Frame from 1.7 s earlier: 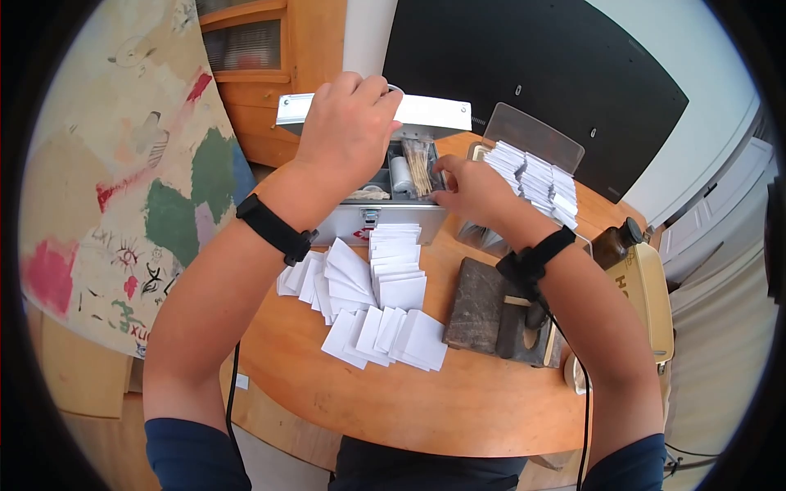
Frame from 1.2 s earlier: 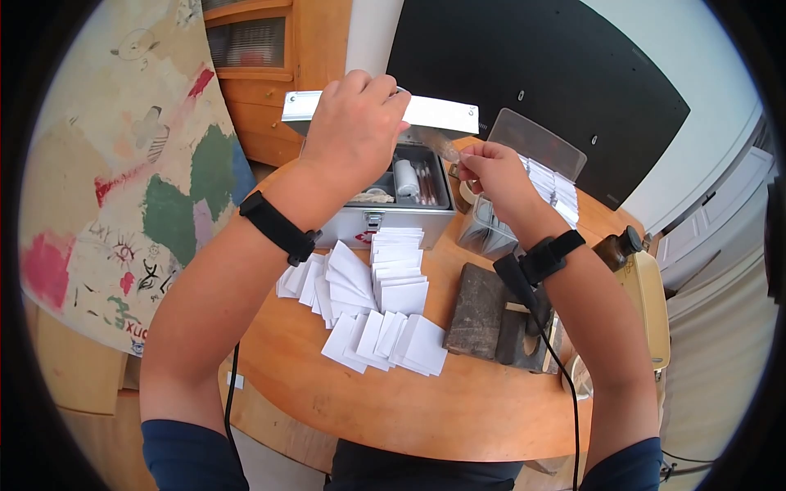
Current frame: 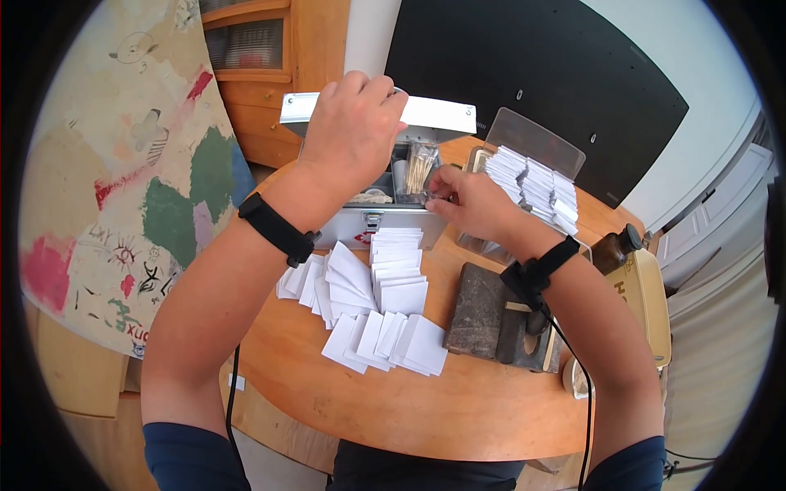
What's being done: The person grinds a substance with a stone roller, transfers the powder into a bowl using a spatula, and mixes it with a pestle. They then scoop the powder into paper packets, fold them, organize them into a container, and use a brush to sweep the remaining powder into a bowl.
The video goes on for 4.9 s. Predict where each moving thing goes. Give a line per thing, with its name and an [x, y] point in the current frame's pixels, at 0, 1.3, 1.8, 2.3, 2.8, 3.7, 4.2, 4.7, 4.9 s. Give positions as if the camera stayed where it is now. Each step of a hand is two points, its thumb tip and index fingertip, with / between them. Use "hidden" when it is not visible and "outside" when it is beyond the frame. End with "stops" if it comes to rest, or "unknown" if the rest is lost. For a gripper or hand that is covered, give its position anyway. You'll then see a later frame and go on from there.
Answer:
silver metal first-aid case: [378, 187] [372, 188] [368, 190] [372, 188] [375, 180] [371, 169] stops
clear bag of cotton swabs: [419, 169] [402, 163] [347, 187] [367, 184] hidden hidden hidden hidden hidden
left hand: [400, 124]/[400, 103] [390, 105]/[399, 88] [385, 105]/[398, 91] [381, 142]/[397, 121] [303, 185]/[297, 164] [340, 313]/[339, 277] [452, 432]/[460, 393] [548, 381]/[554, 357] [513, 315]/[512, 304]
right hand: [433, 203]/[437, 193] [451, 163]/[440, 161] [388, 179]/[374, 174] [445, 198]/[430, 195] [480, 204]/[465, 177] [610, 345]/[615, 320] [561, 389]/[571, 365] [598, 376]/[609, 350] [604, 348]/[609, 332]

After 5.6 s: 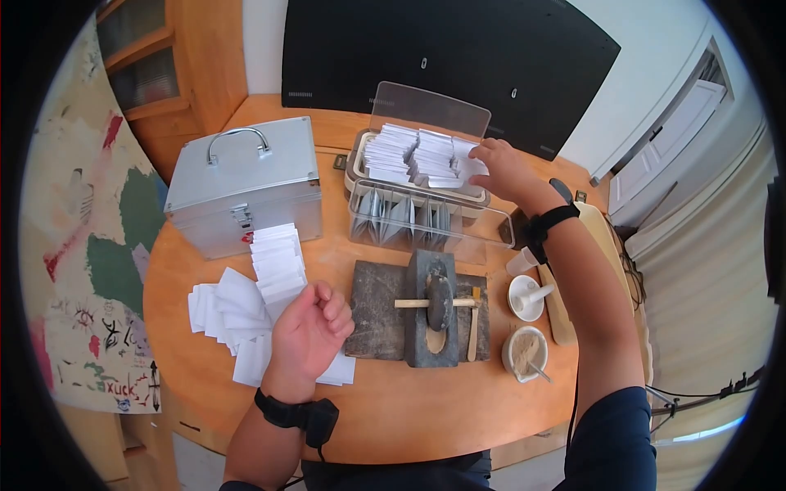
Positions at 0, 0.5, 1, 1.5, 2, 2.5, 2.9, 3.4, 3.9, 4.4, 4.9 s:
left hand: [306, 285]/[321, 297] [308, 285]/[322, 297] [319, 289]/[331, 299] [321, 295]/[335, 306] [321, 298]/[333, 311] [324, 302]/[334, 317] [327, 299]/[341, 314] [333, 297]/[343, 315] [341, 301]/[350, 321] stops
right hand: [473, 185]/[472, 153] [475, 185]/[472, 149] [554, 334]/[562, 311] [529, 374]/[557, 342] [492, 381]/[503, 362] [502, 396]/[511, 379] [497, 390]/[504, 375] [497, 320]/[499, 304] [504, 329]/[506, 317] [498, 251]/[498, 245] [461, 226]/[470, 224]

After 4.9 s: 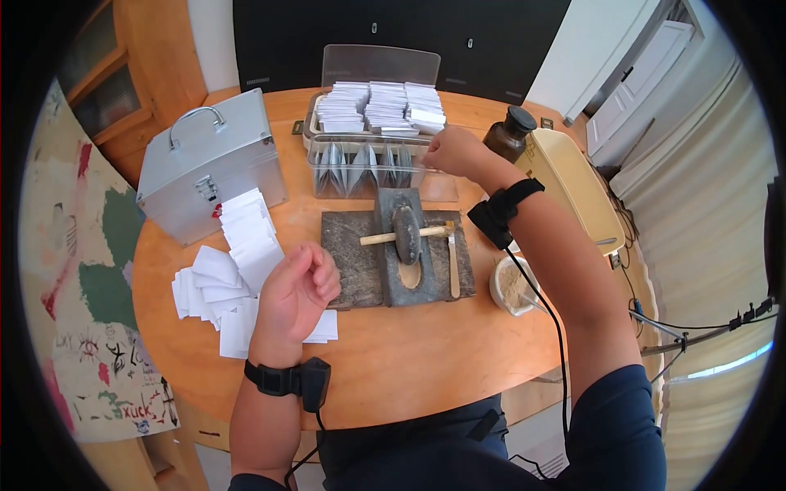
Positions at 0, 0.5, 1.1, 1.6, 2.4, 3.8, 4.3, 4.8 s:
small bunch of pale grey sachets: hidden [405, 169] [407, 174] [417, 154] [325, 232] [297, 232] [291, 231] [322, 217]
left hand: [303, 246]/[314, 263] [304, 247]/[315, 264] [304, 247]/[318, 264] [303, 247]/[316, 264] [297, 243]/[317, 231] [288, 237]/[287, 217] [278, 234]/[279, 217] [288, 236]/[295, 219]
right hand: [424, 164]/[434, 161] [413, 158]/[418, 156] [423, 153]/[422, 151] [430, 139]/[433, 137] [331, 205]/[343, 203] [402, 143]/[404, 140] [360, 144]/[361, 138] [318, 198]/[328, 188]

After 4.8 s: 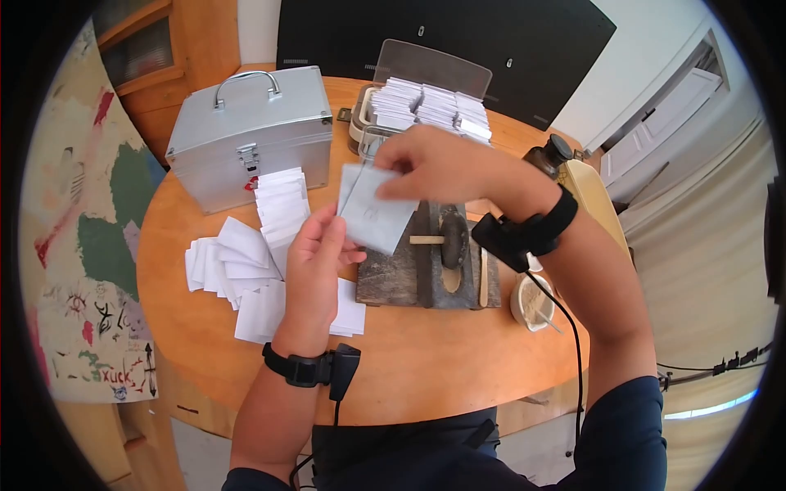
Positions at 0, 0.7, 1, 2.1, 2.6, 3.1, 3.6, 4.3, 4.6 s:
small bunch of pale grey sachets: [376, 209] [474, 154] [470, 158] [463, 154] [456, 169] hidden hidden hidden hidden
single pale grey sachet: hidden hidden hidden hidden hidden [440, 174] [444, 177] [453, 159] [450, 175]
right hand: [385, 189]/[391, 181] [487, 145]/[495, 152] [479, 142]/[489, 155] [471, 139]/[475, 142] [472, 153]/[472, 154] [443, 161]/[449, 157] [444, 167]/[450, 162] [459, 146]/[466, 146] [437, 147]/[431, 145]

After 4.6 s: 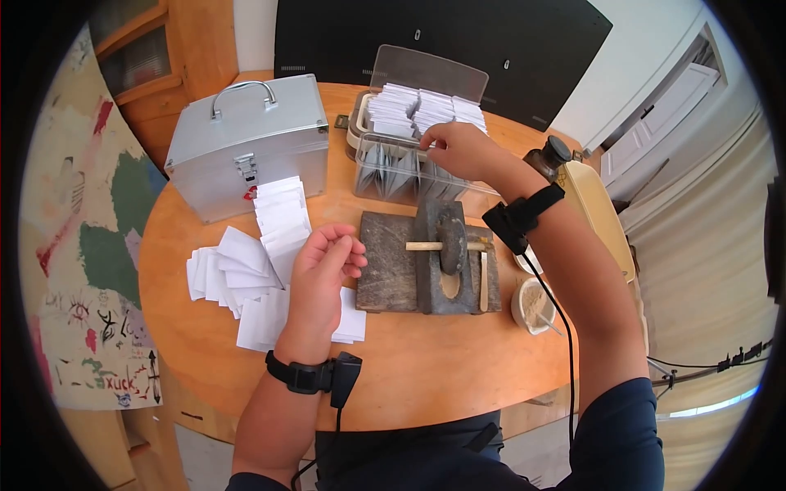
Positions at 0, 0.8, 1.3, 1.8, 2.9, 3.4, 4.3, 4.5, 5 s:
right hand: [433, 153]/[428, 151] [521, 320]/[521, 318] [510, 312]/[500, 321] [506, 312]/[497, 319] [511, 310]/[503, 320] [515, 305]/[506, 316] [487, 363]/[483, 368] [518, 351]/[527, 339] [527, 329]/[556, 277]

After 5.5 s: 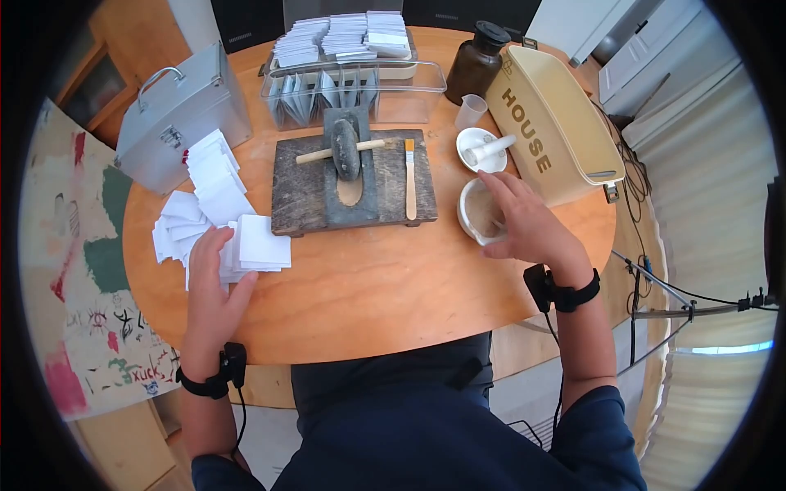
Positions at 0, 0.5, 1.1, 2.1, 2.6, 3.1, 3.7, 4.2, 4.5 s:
white bowl of beige powder: [486, 210] [483, 209] [397, 282] [379, 278] stops
small metal spatula: [499, 226] [495, 227] [413, 299] [404, 303] stops
white paper packet: [264, 239] [264, 239] [263, 241] [245, 231] [246, 168] [274, 193] [276, 203] stops
left hand: [244, 277]/[228, 232] [242, 273]/[225, 232] [249, 268]/[243, 216] [232, 270]/[218, 218] [204, 183]/[252, 164] [229, 222]/[277, 198] [233, 234]/[284, 208] [232, 234]/[279, 207] [238, 230]/[283, 205]
right hand: [487, 248]/[486, 171] [474, 241]/[488, 170] [392, 319]/[390, 232] [432, 254]/[441, 214] [313, 227]/[307, 205] [295, 237]/[280, 228] [292, 241]/[291, 234] [309, 250]/[307, 240] [315, 243]/[300, 227]

